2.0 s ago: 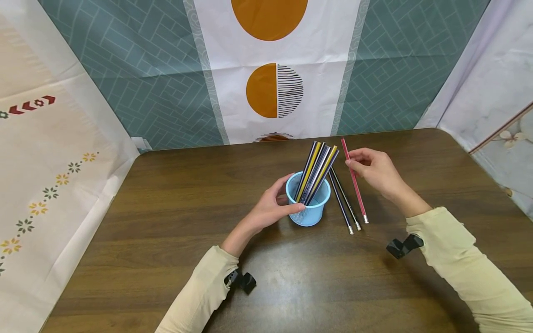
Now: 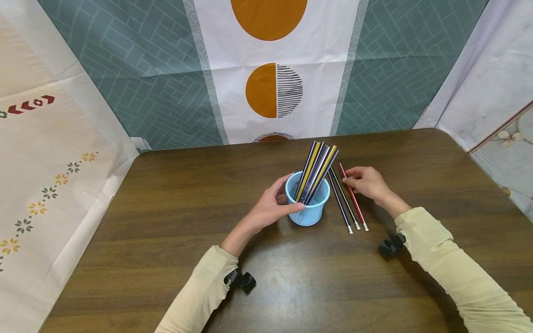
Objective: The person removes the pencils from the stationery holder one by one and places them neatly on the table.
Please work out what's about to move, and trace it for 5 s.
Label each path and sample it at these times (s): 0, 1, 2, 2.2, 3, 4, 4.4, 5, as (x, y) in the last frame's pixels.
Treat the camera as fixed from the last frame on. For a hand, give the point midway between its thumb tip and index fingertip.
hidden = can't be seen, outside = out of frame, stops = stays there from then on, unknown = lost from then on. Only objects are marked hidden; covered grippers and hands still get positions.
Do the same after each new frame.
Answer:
right hand: (343, 178) (342, 179) (345, 177) (345, 177) (342, 172) (328, 176) (323, 177) (323, 177)

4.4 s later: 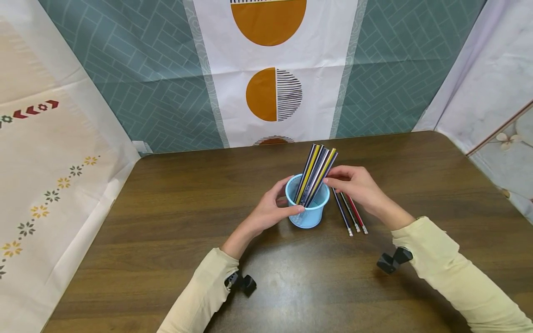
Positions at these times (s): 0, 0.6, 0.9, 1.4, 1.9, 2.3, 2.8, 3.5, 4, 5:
dark blue pencil: (320, 183) (320, 183) (320, 183) (325, 178) (327, 174) (329, 169) (329, 166) (336, 155) (343, 146) (345, 159)
right hand: (323, 179) (322, 180) (323, 179) (325, 176) (326, 170) (327, 164) (327, 161) (336, 148) (342, 138) (341, 148)

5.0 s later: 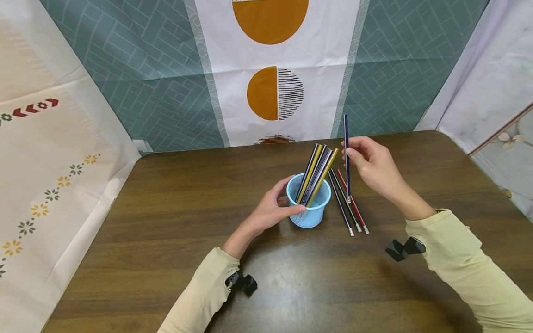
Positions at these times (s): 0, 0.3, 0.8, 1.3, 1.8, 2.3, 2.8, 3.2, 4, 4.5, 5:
dark blue pencil: (347, 159) (348, 164) (353, 169) (356, 174) (357, 180) (360, 184) (360, 188) (358, 192) (357, 197) stops
right hand: (343, 148) (345, 151) (349, 154) (351, 159) (351, 166) (353, 169) (353, 172) (352, 175) (351, 181) stops

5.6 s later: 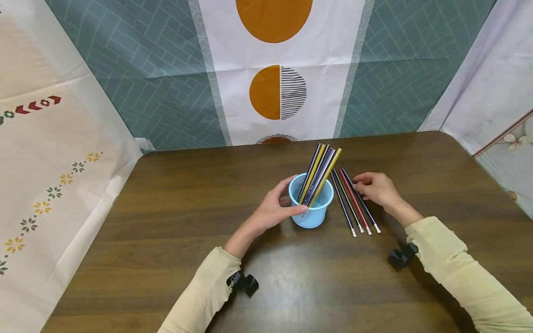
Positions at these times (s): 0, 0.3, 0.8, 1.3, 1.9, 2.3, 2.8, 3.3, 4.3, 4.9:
yellow pencil: (324, 179) (324, 179) (324, 179) (324, 179) (324, 179) (324, 179) (324, 179) (324, 180) (328, 175) (332, 172)
right hand: (352, 184) (353, 183) (353, 178) (347, 175) (336, 174) (331, 176) (324, 178) (323, 178) (328, 173) (331, 169)

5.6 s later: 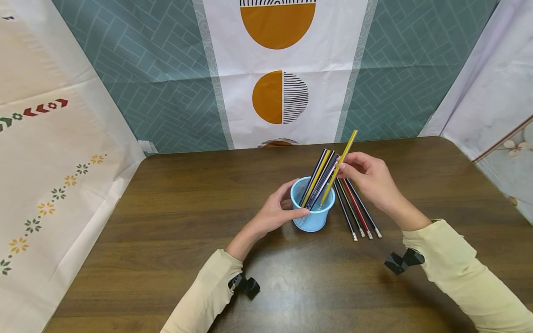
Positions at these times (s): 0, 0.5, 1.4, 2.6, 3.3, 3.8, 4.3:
yellow pencil: (338, 169) (344, 161) (363, 146) (362, 171) (364, 180) (369, 184) (372, 188)
right hand: (336, 165) (343, 154) (359, 137) (356, 158) (357, 166) (361, 171) (363, 174)

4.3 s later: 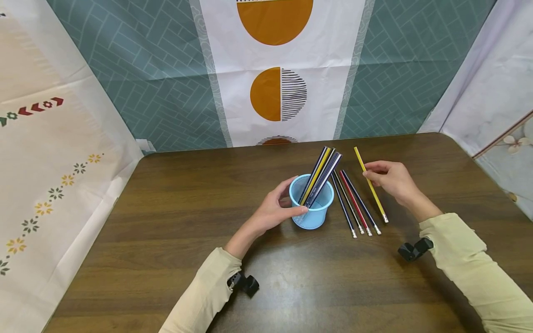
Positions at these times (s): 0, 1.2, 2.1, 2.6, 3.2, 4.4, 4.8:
yellow pencil: (371, 185) (370, 199) stops
right hand: (362, 171) (360, 186) (358, 186) (358, 186) (360, 184) (345, 175) (339, 174)

